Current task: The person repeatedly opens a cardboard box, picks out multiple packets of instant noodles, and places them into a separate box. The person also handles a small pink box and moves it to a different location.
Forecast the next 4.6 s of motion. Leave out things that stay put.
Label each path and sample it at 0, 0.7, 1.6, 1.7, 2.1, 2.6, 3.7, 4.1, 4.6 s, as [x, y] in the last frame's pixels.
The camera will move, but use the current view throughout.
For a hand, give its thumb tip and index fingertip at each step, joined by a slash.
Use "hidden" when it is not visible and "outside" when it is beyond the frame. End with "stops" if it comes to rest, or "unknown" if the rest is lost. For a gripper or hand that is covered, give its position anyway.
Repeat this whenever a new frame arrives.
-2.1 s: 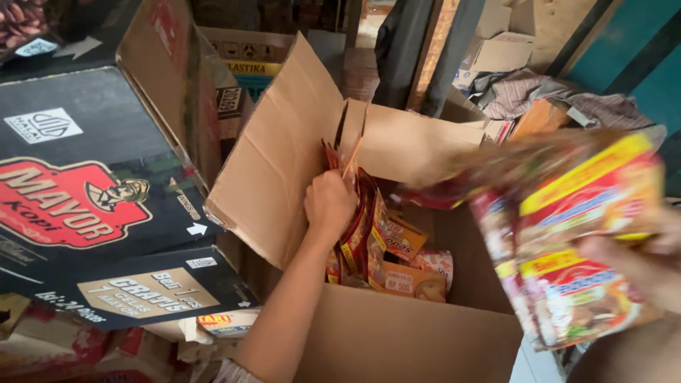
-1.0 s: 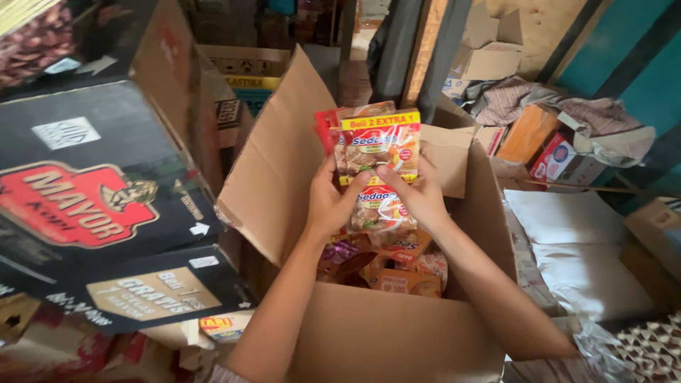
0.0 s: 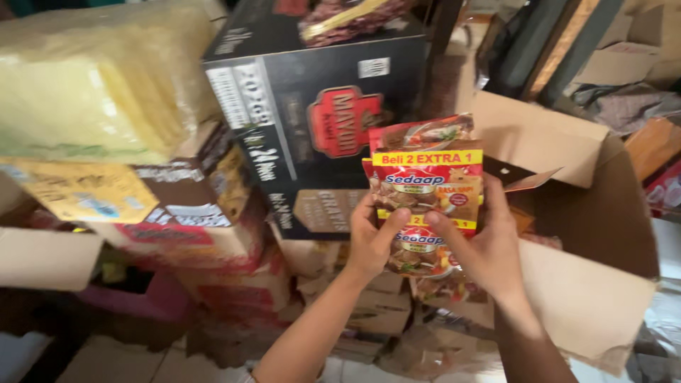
red and yellow Sedaap sachet strips: [426, 207] [138, 288] [7, 269] [4, 266] [11, 240] [44, 181] [40, 195] [40, 195] hidden
red Sedaap sachet bundle: [420, 136] [106, 214] outside outside outside hidden hidden hidden hidden
left hand: [404, 211]/[403, 190] [124, 289]/[124, 270] outside outside outside/[4, 208] [52, 177]/[27, 148] [108, 265]/[109, 248] [173, 305]/[185, 289] [284, 352]/[301, 346]
right hand: [431, 215]/[459, 173] [176, 313]/[180, 234] [35, 268]/[47, 235] [30, 266]/[39, 233] [20, 244]/[41, 210] [66, 194]/[83, 165] [101, 289]/[108, 259] [183, 314]/[183, 301] [291, 365]/[291, 353]

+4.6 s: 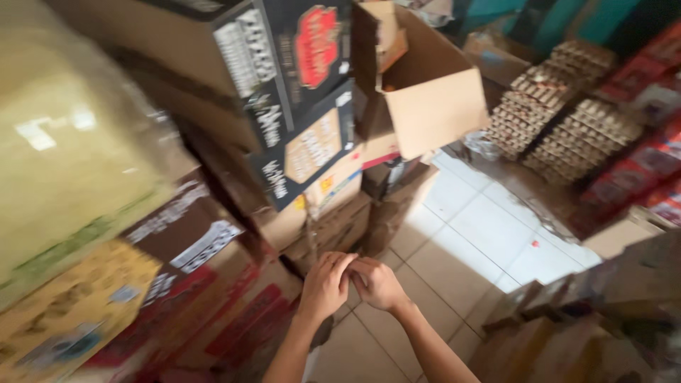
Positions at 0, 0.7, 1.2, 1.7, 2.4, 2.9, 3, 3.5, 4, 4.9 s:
long Sedaap seasoning sachet strip: hidden [388, 83] [388, 83] [381, 94] [365, 105] [363, 54] [361, 42] [366, 9] [367, 22] [368, 42]
orange Sedaap hanger card: hidden [396, 54] [396, 54] [389, 63] [384, 29] [380, 7] [388, 6] [392, 49] [374, 47] [388, 16]
left hand: [345, 272]/[354, 253] [431, 183]/[448, 164] [417, 121]/[419, 96] [422, 122]/[416, 102] [400, 21]/[383, 29] [355, 8]/[330, 5] [353, 3]/outside [378, 57]/[348, 3] [380, 17]/outside [349, 29]/[325, 17]
right hand: [354, 276]/[348, 270] [434, 189]/[434, 175] [435, 115]/[432, 102] [399, 95]/[385, 87] [358, 94]/[343, 93] [374, 61]/[366, 61] [372, 48]/[364, 50] [373, 14]/[363, 31] [372, 25]/[362, 45] [390, 6]/[389, 2]

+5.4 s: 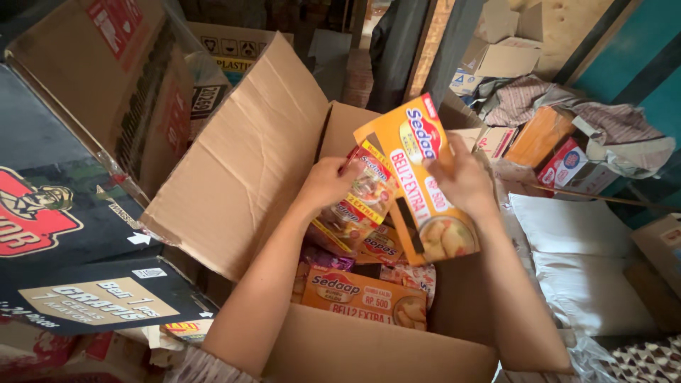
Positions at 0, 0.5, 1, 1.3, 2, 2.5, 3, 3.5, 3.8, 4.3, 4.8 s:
long Sedaap seasoning sachet strip: [356, 199] [337, 210] [344, 195] [351, 182] [348, 195] [308, 148] [307, 124] [367, 195] [383, 216] [431, 184] [388, 165]
orange Sedaap hanger card: [420, 179] [404, 192] [419, 188] [427, 173] [419, 188] [401, 205] [366, 218] [395, 223] stops
left hand: [361, 165]/[354, 175] [346, 145]/[349, 164] [343, 146]/[339, 161] [353, 149]/[348, 145] [353, 154]/[358, 158] [266, 117]/[271, 106] [286, 124]/[281, 116] [343, 146]/[328, 124] [357, 171]/[359, 157] [410, 221]/[379, 159] [388, 186]/[374, 153]
right hand: [425, 161]/[441, 135] [389, 169]/[418, 171] [419, 148]/[407, 158] [444, 137]/[430, 142] [424, 151]/[429, 158] [410, 198]/[408, 180] [363, 252]/[360, 207] [403, 181]/[405, 173] [411, 184]/[429, 152] [439, 190]/[435, 164] [428, 177]/[410, 177]

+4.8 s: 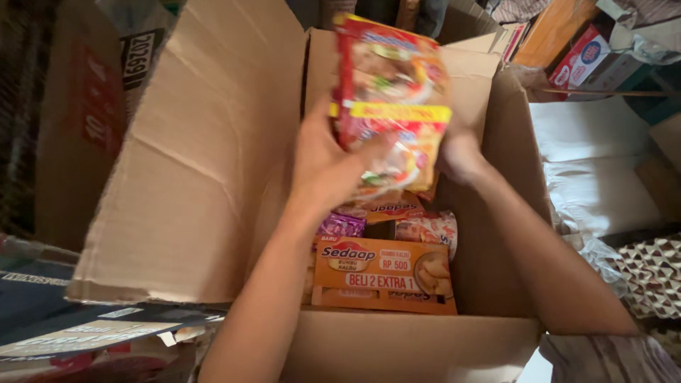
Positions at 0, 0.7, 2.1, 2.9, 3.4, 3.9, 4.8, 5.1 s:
long Sedaap seasoning sachet strip: [392, 109] [357, 89] [348, 102] [346, 101] [336, 103] [308, 104] outside outside
orange Sedaap hanger card: [383, 274] [384, 275] [386, 202] [386, 202] [386, 202] [386, 202] hidden hidden
red and green Lifebuoy pouches: hidden hidden [389, 304] [393, 300] [394, 267] [440, 143] [157, 309] outside
left hand: [395, 137]/[371, 95] [375, 114]/[344, 84] [368, 119]/[335, 87] [369, 116]/[340, 92] [353, 115]/[320, 83] [290, 99]/[288, 74] outside outside
right hand: [436, 108]/[414, 109] [415, 246]/[413, 233] [369, 318]/[375, 256] [364, 303]/[372, 287] [362, 244]/[346, 215] [435, 124]/[435, 73] [83, 340]/outside outside

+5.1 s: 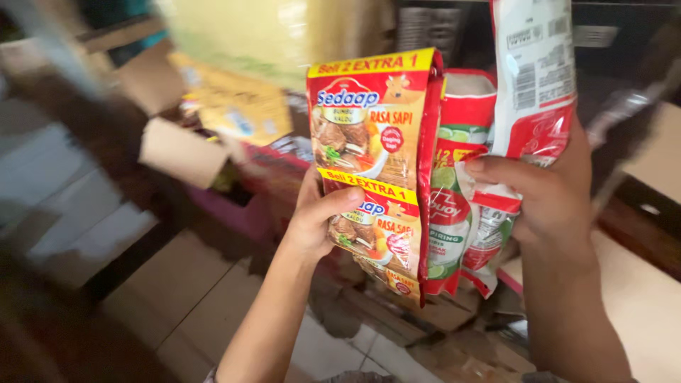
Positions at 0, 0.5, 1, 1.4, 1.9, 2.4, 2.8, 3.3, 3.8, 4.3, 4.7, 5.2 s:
long Sedaap seasoning sachet strip: [370, 170] [178, 200] [101, 159] [94, 109] [205, 90] [168, 65] [168, 65] hidden hidden hidden hidden hidden
red and green Lifebuoy pouches: [495, 165] [258, 167] [189, 171] [189, 149] [169, 119] [123, 103] [59, 120] outside outside outside outside outside
left hand: [357, 198]/[361, 146] [181, 207]/[176, 176] [103, 160]/[94, 155] [100, 111]/[87, 110] [201, 84]/[201, 78] [124, 122]/[149, 109] [54, 122]/[65, 113] outside outside outside outside outside
right hand: [478, 169]/[507, 90] [247, 169]/[253, 127] [191, 169]/[197, 145] [195, 150]/[211, 130] [183, 124]/[206, 103] [144, 98]/[164, 85] [100, 114]/[108, 106] [9, 128]/[15, 125] outside outside outside outside

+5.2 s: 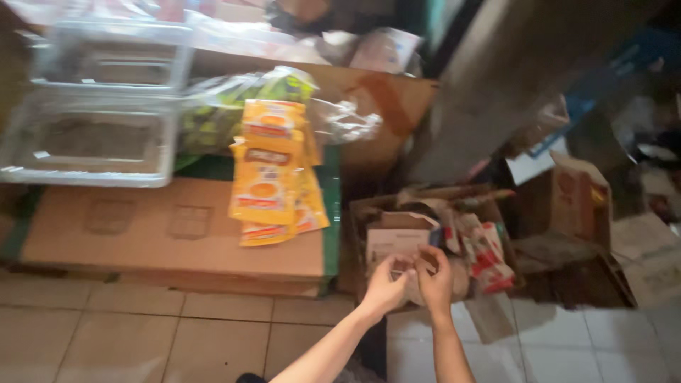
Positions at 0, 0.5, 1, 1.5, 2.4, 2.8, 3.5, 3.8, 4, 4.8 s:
left hand: [412, 271]/[410, 262] [251, 270]/[251, 265] [38, 314]/[41, 308] outside outside outside unknown
right hand: [417, 258]/[421, 247] [255, 253]/[256, 239] [30, 301]/[9, 286] outside outside outside unknown

